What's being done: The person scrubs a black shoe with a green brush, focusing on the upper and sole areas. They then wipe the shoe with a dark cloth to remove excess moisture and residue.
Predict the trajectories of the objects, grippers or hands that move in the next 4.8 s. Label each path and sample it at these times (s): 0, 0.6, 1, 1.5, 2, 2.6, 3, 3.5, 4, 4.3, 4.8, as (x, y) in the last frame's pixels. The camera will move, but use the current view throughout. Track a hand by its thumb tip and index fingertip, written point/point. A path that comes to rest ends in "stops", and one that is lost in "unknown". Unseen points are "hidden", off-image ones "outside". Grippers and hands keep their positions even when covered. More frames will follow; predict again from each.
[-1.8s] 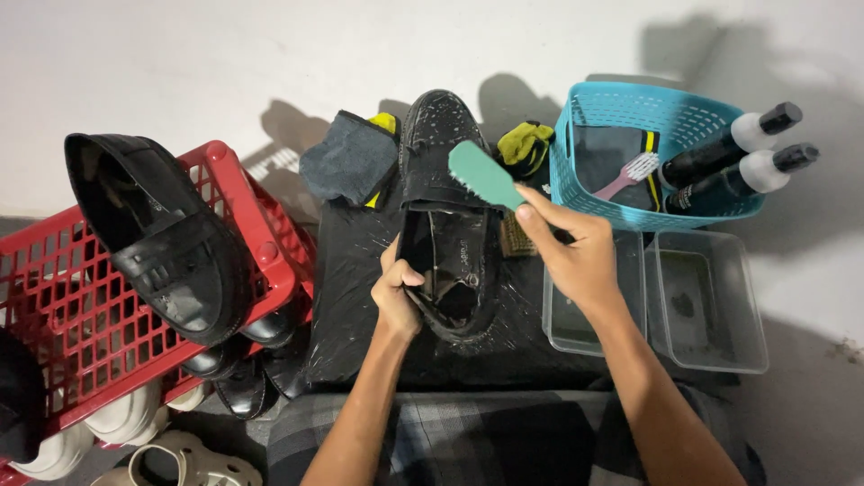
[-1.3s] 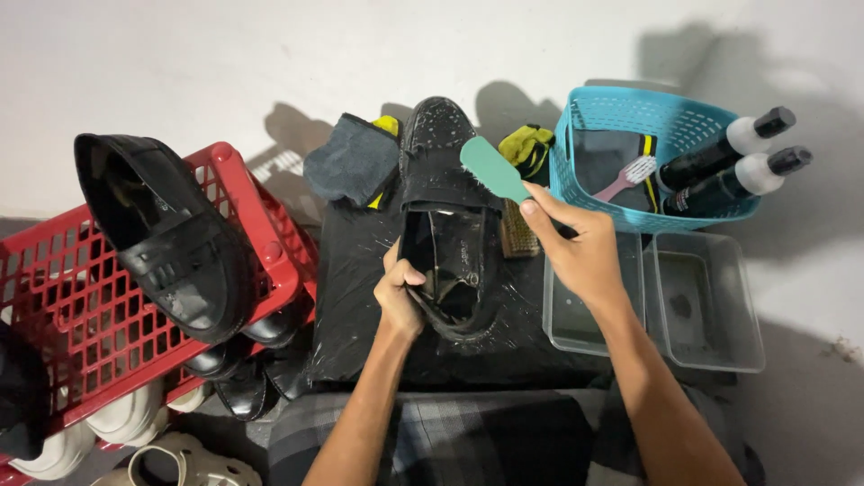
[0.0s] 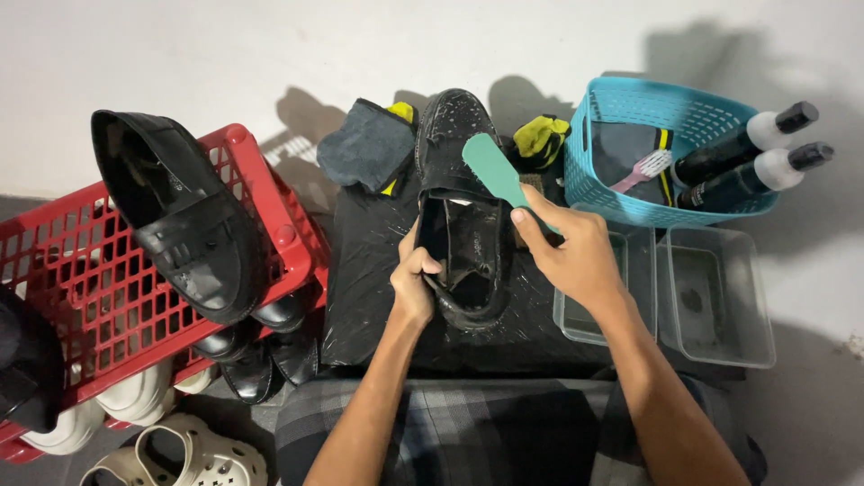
black loafer with foam specks: (462, 211) (461, 212) (463, 208) (465, 205) (474, 208) (459, 211) (459, 198) (451, 192) stops
green scrub brush: (506, 182) (504, 185) (540, 167) (563, 156) (538, 206) (519, 213) (526, 213) (534, 176) (523, 190) (515, 192) (512, 184)
left hand: (453, 255)/(454, 199) (454, 260)/(454, 197) (434, 264)/(434, 221) (417, 265)/(406, 269) (416, 260)/(414, 262) (383, 267)/(379, 270) (405, 258)/(400, 262) (420, 255)/(427, 220) (425, 252)/(432, 215) (442, 248)/(445, 200) (446, 239)/(442, 186)
right hand: (521, 216)/(524, 191) (518, 222)/(522, 191) (554, 199)/(555, 171) (580, 186)/(582, 166) (567, 230)/(567, 204) (544, 240)/(543, 220) (546, 233)/(543, 215) (550, 206)/(553, 183) (543, 214)/(542, 192) (531, 220)/(531, 194) (532, 217)/(530, 191)

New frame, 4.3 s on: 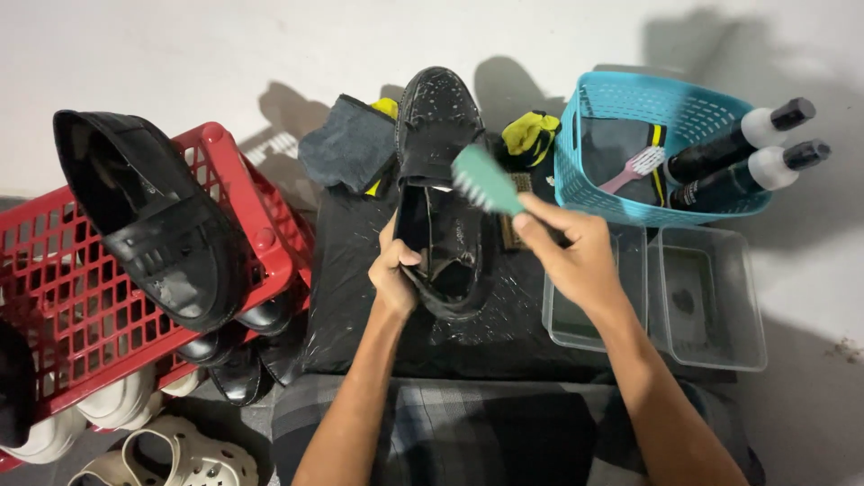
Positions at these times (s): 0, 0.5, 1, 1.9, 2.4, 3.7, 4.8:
black loafer with foam specks: (441, 193) (440, 194) (409, 181) (366, 168) (388, 169) (252, 157) (483, 219)
green scrub brush: (502, 193) (501, 185) (479, 225) (470, 204) stops
dark gray and yellow cloth: (348, 143) (348, 143) (348, 143) (348, 143) (348, 143) (380, 134) (524, 279)
left hand: (426, 252)/(429, 202) (429, 245)/(426, 187) (375, 243)/(382, 207) (336, 248)/(336, 230) (357, 236)/(351, 236) (224, 233)/(227, 206) (461, 267)/(467, 270)
right hand: (516, 224)/(517, 197) (518, 220)/(516, 193) (493, 261)/(483, 238) (533, 210)/(543, 197) (492, 265)/(489, 256) (433, 126)/(422, 122) (512, 225)/(490, 209)

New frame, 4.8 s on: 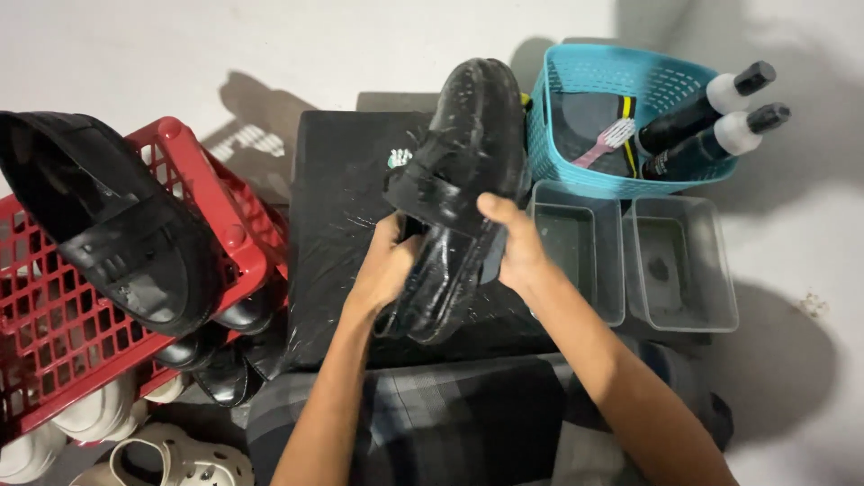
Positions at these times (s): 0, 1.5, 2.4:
black loafer with foam specks: (452, 196) (426, 205) (435, 217)
dark gray and yellow cloth: (493, 251) (460, 92) (443, 114)
left hand: (432, 245)/(438, 248) (410, 209)/(409, 196) (404, 202)/(425, 216)
right hand: (482, 200)/(461, 186) (477, 114)/(492, 53) (419, 166)/(445, 93)

